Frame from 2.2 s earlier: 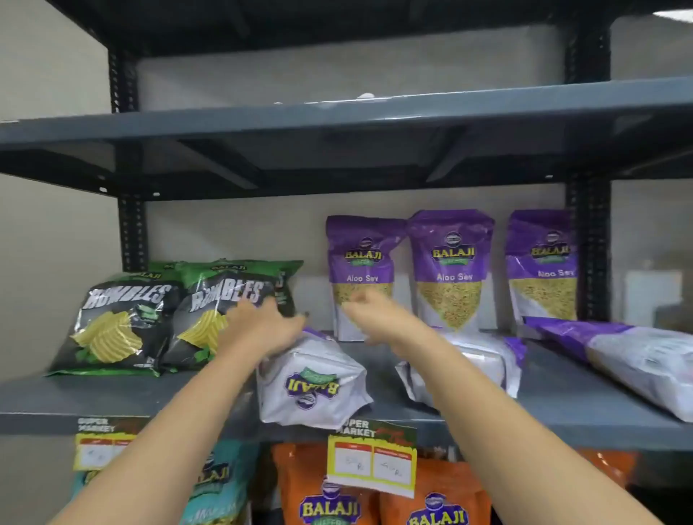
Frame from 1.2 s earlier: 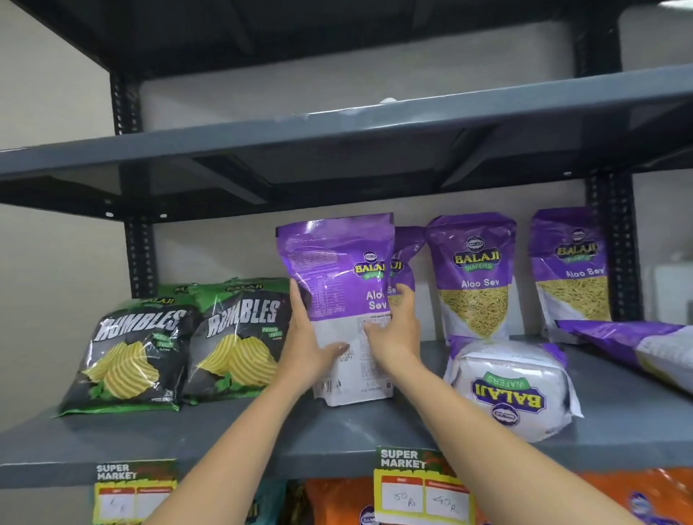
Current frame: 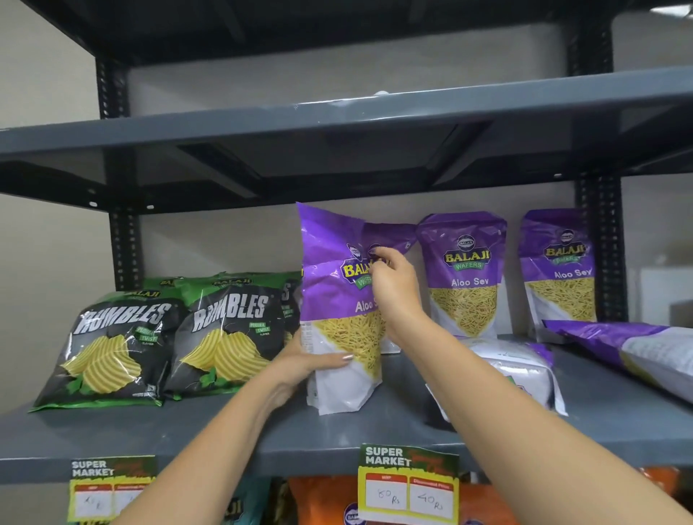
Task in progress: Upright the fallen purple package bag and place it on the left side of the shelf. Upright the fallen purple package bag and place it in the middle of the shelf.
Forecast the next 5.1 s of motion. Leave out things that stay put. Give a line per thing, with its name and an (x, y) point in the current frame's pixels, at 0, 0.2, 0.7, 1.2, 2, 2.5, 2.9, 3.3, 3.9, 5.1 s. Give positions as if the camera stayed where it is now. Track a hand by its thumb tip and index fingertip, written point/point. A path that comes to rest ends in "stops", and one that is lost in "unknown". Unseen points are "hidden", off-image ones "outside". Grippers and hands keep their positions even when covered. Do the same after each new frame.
purple Aloo Sev bag: (339, 311) (335, 309) (343, 306) (332, 313) (317, 318) stops
purple Aloo Sev bag: (511, 373) (511, 373) (511, 373) (511, 373) (511, 373) (490, 384) (483, 333) (472, 296) stops
left hand: (355, 367)/(341, 337) (334, 376)/(338, 349) (340, 348)/(325, 332) (329, 360)/(316, 336) (371, 377)/(368, 352) (473, 352)/(476, 363) (463, 327)/(428, 308) (467, 331)/(414, 280) (508, 359)/(476, 325) (446, 327)/(447, 316)
right hand: (373, 266)/(367, 249) (353, 281)/(362, 290) (347, 283)/(381, 305) (340, 290)/(372, 307) (472, 274)/(473, 285) (523, 344)/(535, 367) (506, 318)/(523, 298) (503, 323)/(522, 281) (540, 295)/(507, 314) (471, 329)/(500, 313)

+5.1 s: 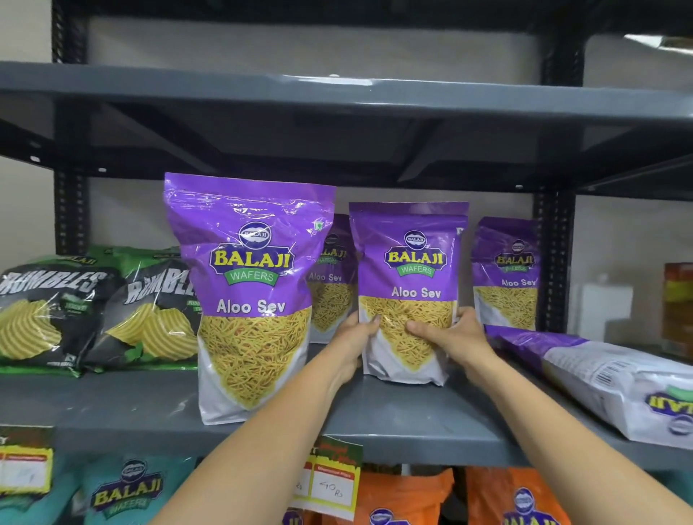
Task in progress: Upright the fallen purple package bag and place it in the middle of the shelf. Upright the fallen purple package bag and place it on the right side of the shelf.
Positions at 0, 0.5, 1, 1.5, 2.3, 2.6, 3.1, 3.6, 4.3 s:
purple Aloo Sev bag: (601, 379) (601, 379) (601, 379) (601, 379) (624, 371) (574, 316) (557, 295) stops
left hand: (384, 322)/(388, 312) (417, 334)/(386, 312) (413, 351)/(384, 318) (432, 339)/(356, 282) (633, 356)/(586, 350) (600, 364)/(546, 314) (546, 373)/(520, 289) (587, 380)/(562, 339) (602, 320)/(538, 328)
right hand: (403, 325)/(438, 313) (408, 364)/(422, 324) (417, 381)/(427, 333) (454, 341)/(492, 289) (628, 341)/(639, 355) (595, 309)/(617, 291) (579, 325)/(613, 305) (634, 314)/(584, 323) (572, 342)/(573, 310)

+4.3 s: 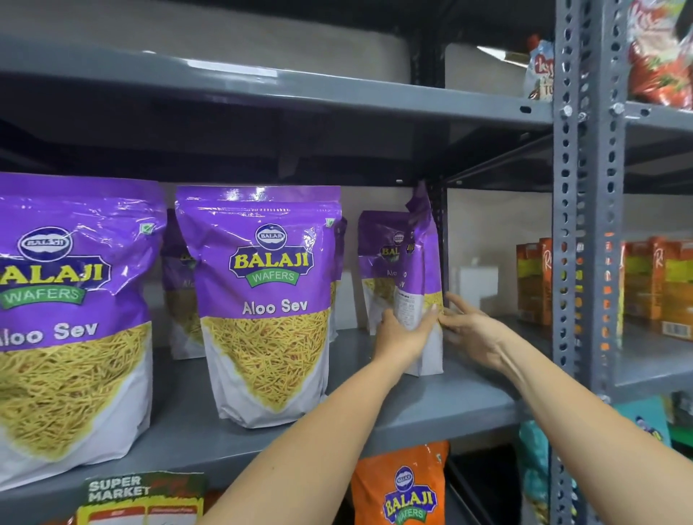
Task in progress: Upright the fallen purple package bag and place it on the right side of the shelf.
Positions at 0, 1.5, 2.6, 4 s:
purple Aloo Sev bag: (63, 327) (63, 327) (63, 327) (87, 319)
purple Aloo Sev bag: (263, 304) (263, 304) (270, 305) (281, 304)
left hand: (446, 301)/(406, 314) (436, 318)/(404, 313) (278, 354)/(231, 310) (56, 362)/(40, 346)
right hand: (432, 324)/(439, 293) (441, 327)/(438, 308) (276, 377)/(315, 321) (81, 405)/(121, 354)

